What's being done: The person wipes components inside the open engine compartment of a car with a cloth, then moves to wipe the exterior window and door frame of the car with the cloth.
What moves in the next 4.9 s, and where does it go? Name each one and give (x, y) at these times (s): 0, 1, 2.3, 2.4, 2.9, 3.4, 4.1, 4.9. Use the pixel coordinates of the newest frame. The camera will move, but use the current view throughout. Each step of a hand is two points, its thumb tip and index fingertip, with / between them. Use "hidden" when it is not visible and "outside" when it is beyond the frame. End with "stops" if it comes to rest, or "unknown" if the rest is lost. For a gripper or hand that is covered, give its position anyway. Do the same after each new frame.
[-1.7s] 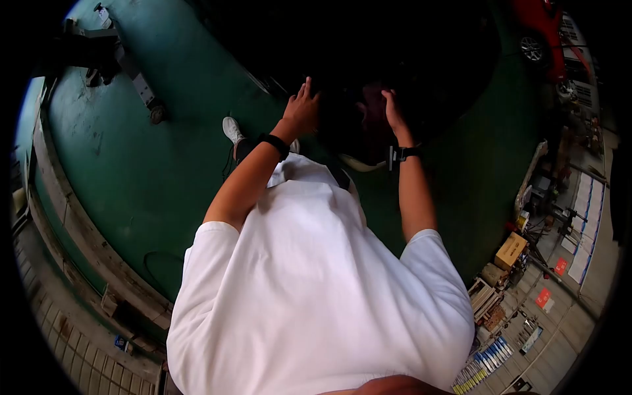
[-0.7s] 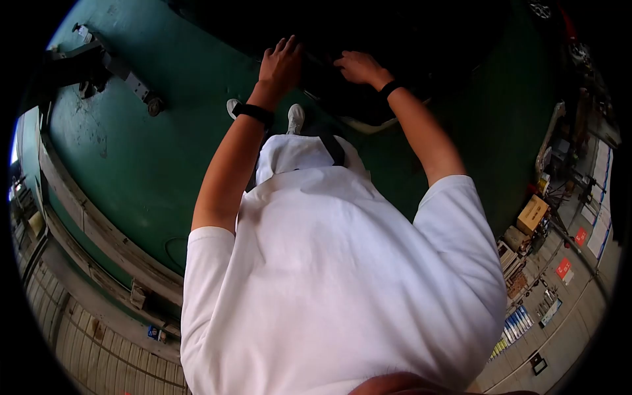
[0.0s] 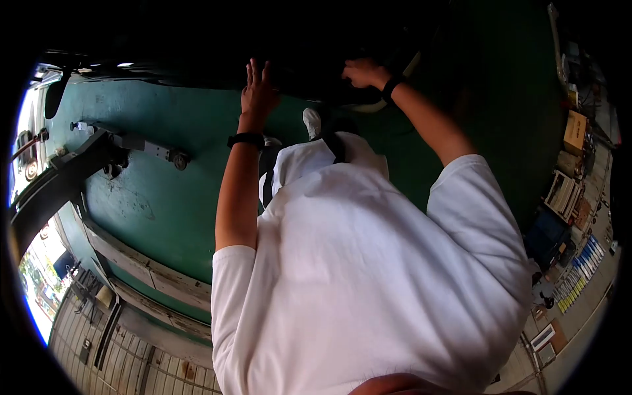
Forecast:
maroon cloth: (347, 72) (382, 70) (400, 44) (390, 50) (394, 61) (398, 54) (392, 51) (404, 45)
left hand: (270, 88)/(267, 61) (271, 92)/(267, 62) (310, 62)/(296, 47) (291, 71)/(271, 58) (308, 80)/(264, 64) stops
right hand: (353, 78)/(344, 77) (376, 66)/(387, 57) (405, 49)/(405, 33) (398, 56)/(391, 43) (405, 64)/(389, 44) (409, 58)/(394, 43) (402, 56)/(394, 41) (413, 54)/(407, 40)

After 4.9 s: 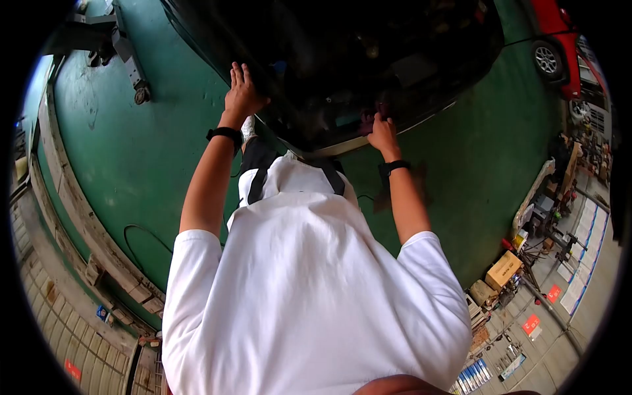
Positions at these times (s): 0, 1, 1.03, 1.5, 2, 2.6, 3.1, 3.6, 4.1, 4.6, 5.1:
maroon cloth: (371, 118) (411, 123) (409, 120) (392, 117) (391, 121) (371, 120) (356, 129) (343, 130) (322, 141) (329, 136) (333, 131)
right hand: (374, 130)/(378, 116) (412, 127)/(424, 115) (409, 125)/(419, 113) (399, 129)/(393, 115) (395, 121)/(394, 106) (374, 118)/(371, 108) (359, 123)/(356, 116) (345, 128)/(341, 117) (325, 141)/(321, 129) (337, 140)/(329, 128) (339, 132)/(334, 126)

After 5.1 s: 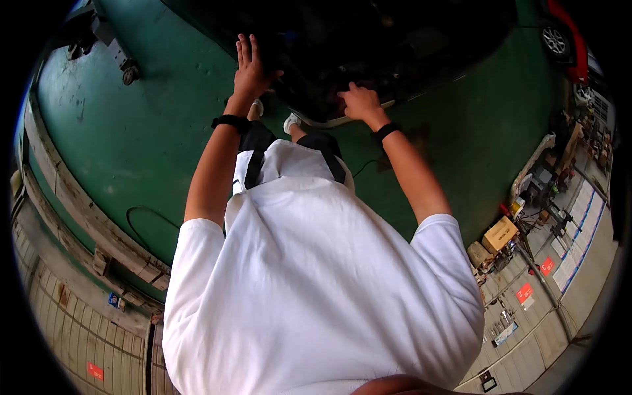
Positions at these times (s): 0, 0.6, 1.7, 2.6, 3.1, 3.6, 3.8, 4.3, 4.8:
maroon cloth: (344, 102) (337, 114) (341, 120) (335, 107) (309, 73) (310, 90) (268, 99) (208, 131) (170, 90)
right hand: (350, 103)/(344, 96) (341, 115)/(334, 103) (349, 113)/(349, 101) (342, 108)/(341, 95) (317, 81)/(310, 69) (314, 101)/(313, 84) (270, 115)/(285, 80) (208, 145)/(222, 127) (146, 115)/(159, 101)

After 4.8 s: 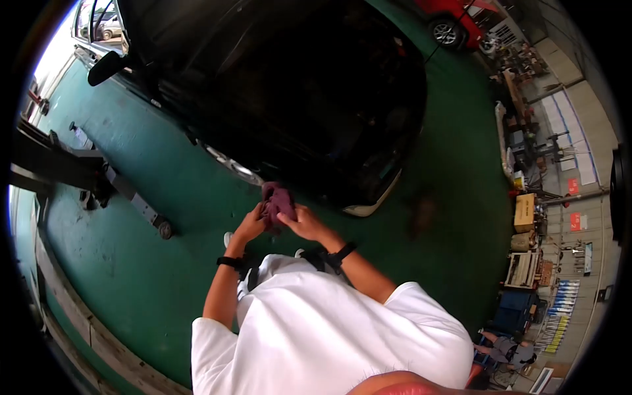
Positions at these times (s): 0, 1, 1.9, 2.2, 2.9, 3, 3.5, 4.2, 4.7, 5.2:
maroon cloth: (278, 204) (157, 109) (119, 87) (96, 72) (115, 61) (131, 65) (119, 45) (108, 37) (103, 58) (118, 51)
left hand: (264, 216)/(267, 202) (152, 105)/(147, 98) (115, 99)/(113, 95) (90, 103)/(90, 100) (86, 92)/(83, 86) (87, 92)/(85, 86) (87, 78)/(84, 73) (86, 79)/(89, 75) (102, 63)/(105, 60) (116, 55)/(123, 47)
right hand: (279, 217)/(280, 209) (174, 134)/(174, 127) (122, 87)/(123, 76) (99, 69)/(99, 59) (115, 61)/(123, 55) (127, 67)/(135, 61) (122, 47)/(120, 45) (109, 37)/(111, 32) (91, 60)/(91, 56) (92, 64)/(92, 62)

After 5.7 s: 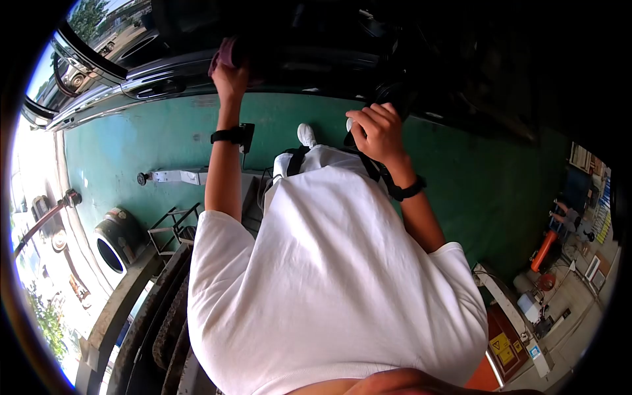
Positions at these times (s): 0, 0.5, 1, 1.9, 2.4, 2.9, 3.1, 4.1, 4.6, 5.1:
maroon cloth: (226, 55) (342, 60) (188, 68) (277, 62) (289, 55) (331, 61) (324, 60) (215, 67) (233, 49) (137, 77)
left hand: (248, 56)/(239, 46) (355, 69)/(348, 54) (205, 66)/(197, 73) (265, 81)/(271, 93) (171, 89)/(163, 82) (183, 88)/(162, 90) (185, 89)/(162, 91) (201, 91)/(196, 78) (240, 77)/(243, 53) (141, 86)/(138, 73)
right hand: (357, 119)/(353, 117) (377, 125)/(368, 118) (378, 139)/(371, 132) (285, 73)/(292, 52) (298, 58)/(304, 50) (342, 64)/(356, 52) (330, 65)/(344, 52) (228, 68)/(244, 50) (264, 86)/(272, 74) (249, 82)/(263, 58)

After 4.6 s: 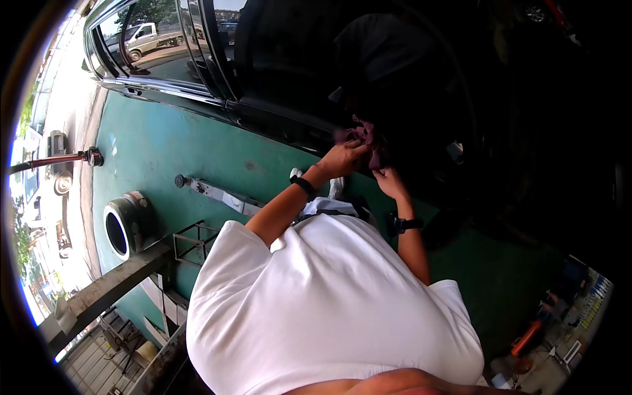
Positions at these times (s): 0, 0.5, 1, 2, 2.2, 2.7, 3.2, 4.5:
maroon cloth: (363, 139) (254, 108) (304, 127) (323, 141) (304, 135) (232, 80) (189, 6) (477, 23)
left hand: (361, 165)/(372, 148) (255, 119)/(257, 105) (307, 137)/(309, 123) (325, 144)/(329, 142) (297, 132)/(300, 128) (229, 69)/(219, 59) (205, 5)/outside outside
right hand: (371, 176)/(377, 166) (360, 167)/(376, 151) (345, 168)/(370, 151) (358, 168)/(374, 149) (359, 170)/(374, 148) (362, 177)/(379, 155) (363, 174)/(378, 154) (494, 13)/(500, 6)

